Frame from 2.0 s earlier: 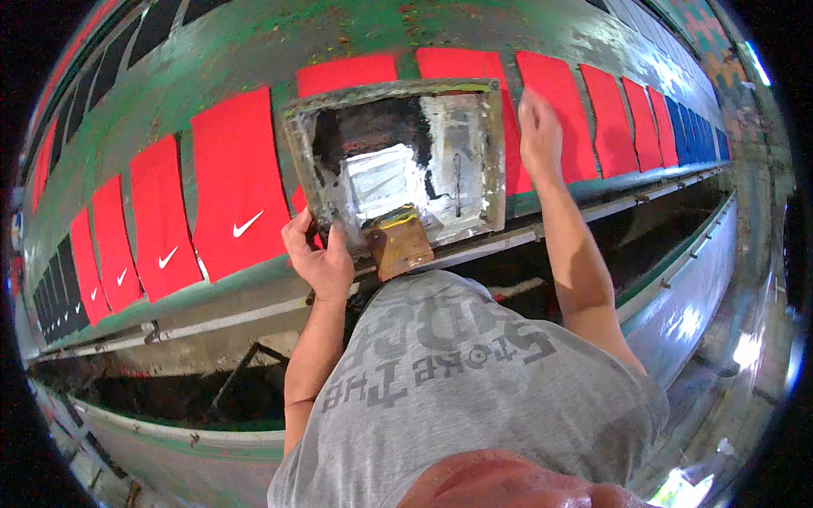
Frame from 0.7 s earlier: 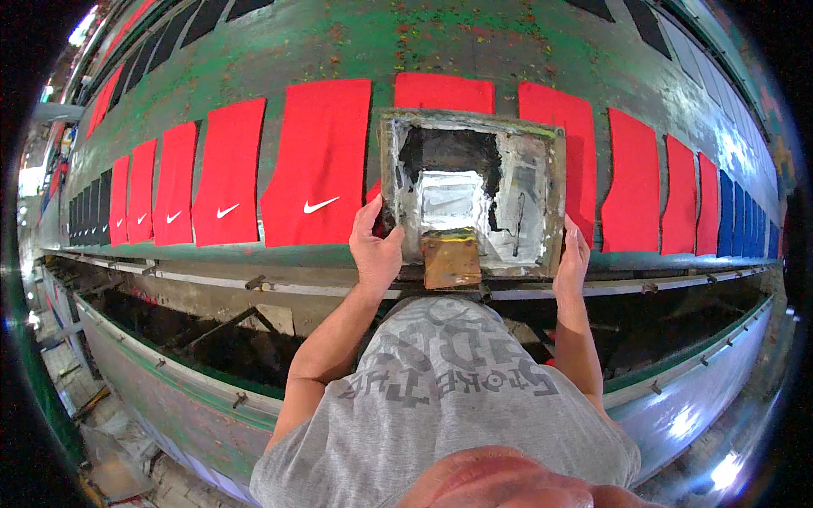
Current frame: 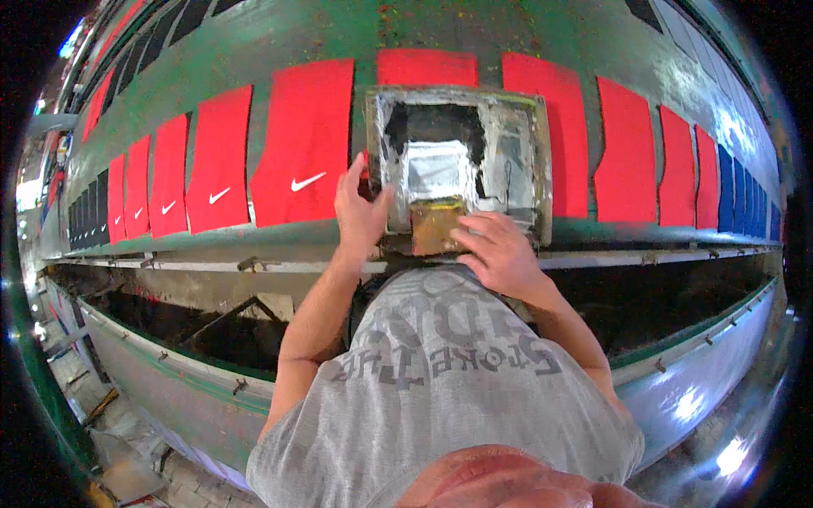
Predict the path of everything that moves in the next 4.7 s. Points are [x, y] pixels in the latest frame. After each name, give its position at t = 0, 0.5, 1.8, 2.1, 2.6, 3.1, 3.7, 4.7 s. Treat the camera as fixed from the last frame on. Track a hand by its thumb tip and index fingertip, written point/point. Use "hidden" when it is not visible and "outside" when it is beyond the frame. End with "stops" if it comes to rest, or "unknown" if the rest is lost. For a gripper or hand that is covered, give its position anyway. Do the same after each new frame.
small wooden squeegee: [437, 227] [434, 209] [436, 192] [435, 187] [435, 182] [436, 220] [433, 231] [450, 241]
left hand: [383, 189]/[363, 159] [377, 156]/[379, 137] [378, 152]/[378, 133] [378, 150]/[378, 132] [378, 149]/[379, 134] [373, 150]/[374, 136] [376, 185]/[369, 161] [389, 205]/[392, 196]
right hand: [467, 259]/[459, 229] [455, 223]/[434, 204] [456, 210]/[434, 193] [461, 197]/[441, 181] [461, 191]/[438, 179] [456, 240]/[431, 224] [441, 107]/[441, 82] [423, 47]/[434, 51]

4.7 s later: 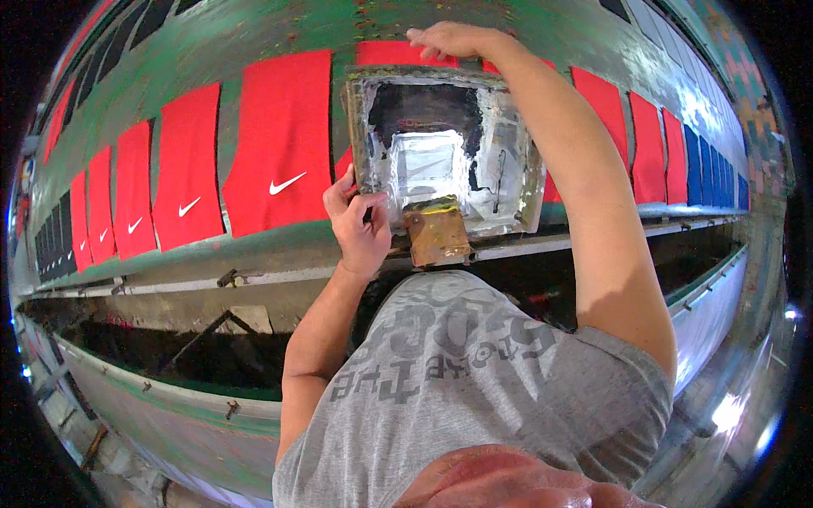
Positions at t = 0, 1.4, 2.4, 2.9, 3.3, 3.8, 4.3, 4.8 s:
small wooden squeegee: [437, 235] [430, 228] [439, 227] [440, 207] [433, 197] [427, 177] [422, 209] [424, 207]
left hand: [374, 203]/[379, 193] [372, 197]/[372, 192] [380, 192]/[380, 185] [377, 180]/[378, 163] [375, 183]/[376, 164] [372, 181]/[373, 164] stops
right hand: [403, 37]/[410, 41] [551, 185]/[536, 166] [498, 218]/[505, 187] [465, 216]/[444, 201] [460, 212]/[438, 194] [457, 188]/[434, 171] [445, 220]/[424, 205] [448, 215]/[427, 201]

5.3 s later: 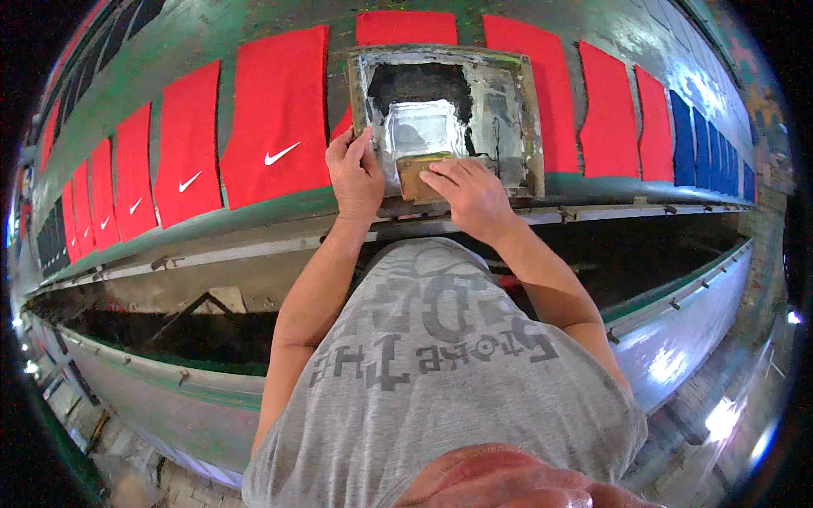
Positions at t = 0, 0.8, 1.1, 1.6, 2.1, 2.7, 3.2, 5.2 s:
ink-stained screen printing frame: [446, 123] [448, 124] [447, 125] [443, 129] [449, 124] [450, 123] [454, 119] [524, 138]
small wooden squeegee: [426, 178] [424, 130] [426, 183] [435, 189] [434, 192] [438, 200] [437, 196] [518, 194]
left hand: [367, 149]/[368, 130] [368, 147]/[360, 125] [361, 147]/[355, 127] [361, 154]/[352, 130] [374, 163]/[373, 135] [382, 172]/[390, 164] [378, 173]/[385, 168] [465, 163]/[466, 157]
right hand: [449, 191]/[428, 176] [447, 143]/[426, 127] [446, 201]/[424, 183] [433, 116]/[430, 86] [391, 36]/[413, 44] [392, 31]/[415, 35] outside [556, 206]/[559, 179]

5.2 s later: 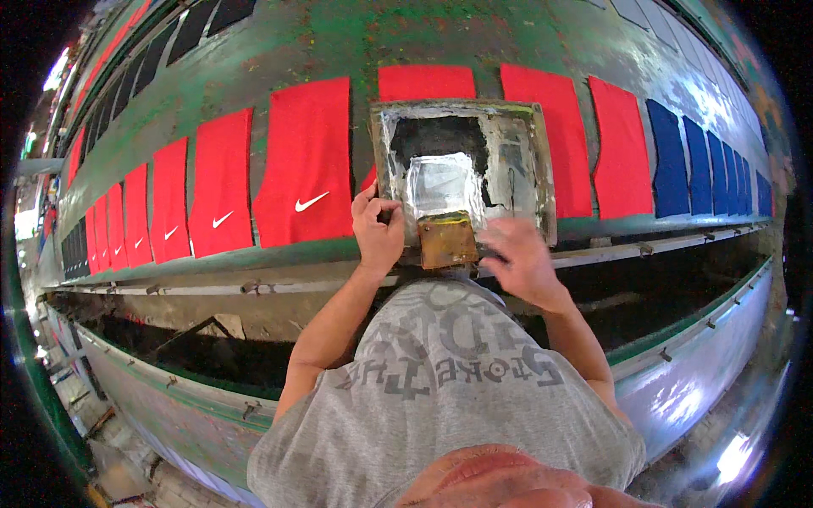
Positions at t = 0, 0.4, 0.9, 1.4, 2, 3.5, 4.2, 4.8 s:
small wooden squeegee: [447, 241] [446, 236] [449, 239] [445, 186] [448, 177] [452, 222] [453, 213] [455, 167]
left hand: [396, 210]/[395, 204] [389, 216]/[387, 192] [389, 242]/[391, 197] [384, 236]/[390, 199] [386, 236]/[391, 199] [383, 223]/[390, 192] [392, 213]/[392, 204] [392, 214]/[394, 202]
right hand: [497, 252]/[495, 223] [459, 267]/[446, 242] [468, 247]/[450, 229] [460, 209]/[449, 188] [469, 189]/[450, 171] [470, 234]/[452, 223] [478, 215]/[457, 207] [480, 171]/[458, 158]

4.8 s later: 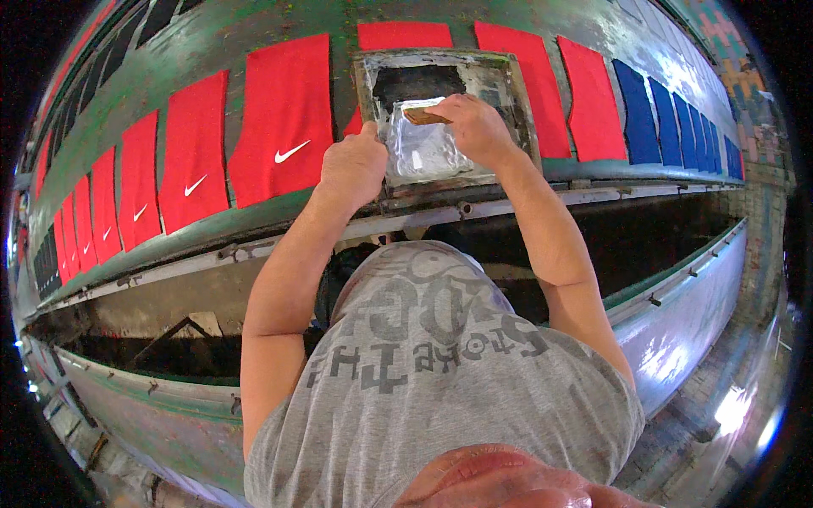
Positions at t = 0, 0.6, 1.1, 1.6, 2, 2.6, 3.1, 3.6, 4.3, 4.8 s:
ink-stained screen printing frame: [446, 123] [447, 122] [439, 127] [445, 121] [449, 121] [450, 117] [450, 110] [459, 119] stops
small wooden squeegee: [428, 116] [433, 175] [444, 179] [440, 185] [445, 185] [448, 183] [446, 189] [451, 184] [455, 186] [458, 184]
left hand: [366, 168]/[368, 157] [358, 171]/[363, 153] [365, 157]/[346, 139] [377, 161]/[356, 138] [383, 158]/[374, 136] [381, 165]/[383, 153] [377, 160]/[377, 156] [389, 153]/[387, 149] [396, 158]/[394, 156] [399, 155]/[395, 146]
right hand: [453, 120]/[430, 108] [448, 192]/[428, 177] [454, 147]/[445, 117] [409, 49]/[402, 49] [401, 50]/[412, 53] [410, 25]/[412, 26] [537, 137]/[522, 133] [554, 141]/[540, 126] [551, 140]/[541, 127] [540, 142]/[545, 125]

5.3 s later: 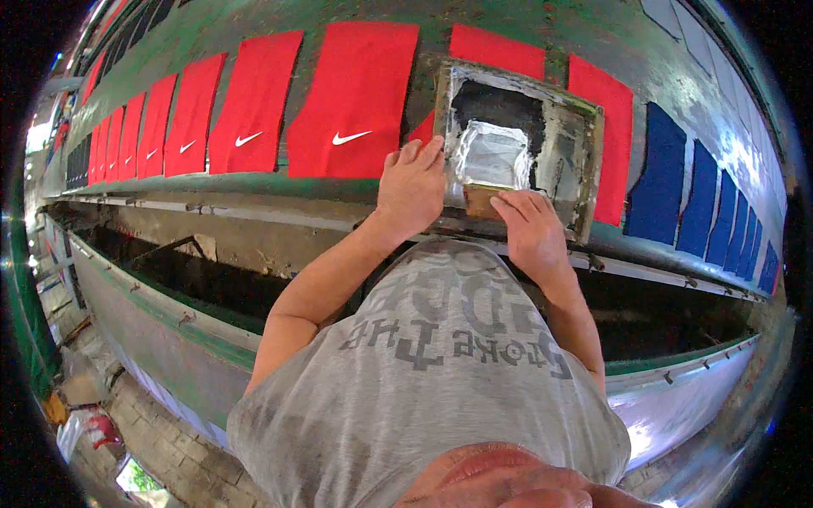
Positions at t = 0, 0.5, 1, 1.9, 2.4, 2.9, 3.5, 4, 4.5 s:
small wooden squeegee: [490, 203] [491, 215] [494, 185] [536, 155] [488, 148] [476, 164] [512, 193] [498, 173] [497, 165]
left hand: [438, 180]/[440, 150] [429, 187]/[438, 159] [428, 186]/[440, 157] [434, 183]/[445, 162] [431, 180]/[436, 164] [416, 188]/[431, 157] [426, 192]/[437, 156] [430, 183]/[440, 158] [431, 178]/[439, 158]
right hand: [511, 224]/[496, 201] [507, 232]/[495, 209] [511, 202]/[498, 178] [533, 170]/[543, 151] [504, 164]/[491, 144] [503, 155]/[478, 157] [530, 203]/[512, 189] [518, 188]/[501, 170] [515, 179]/[501, 161]

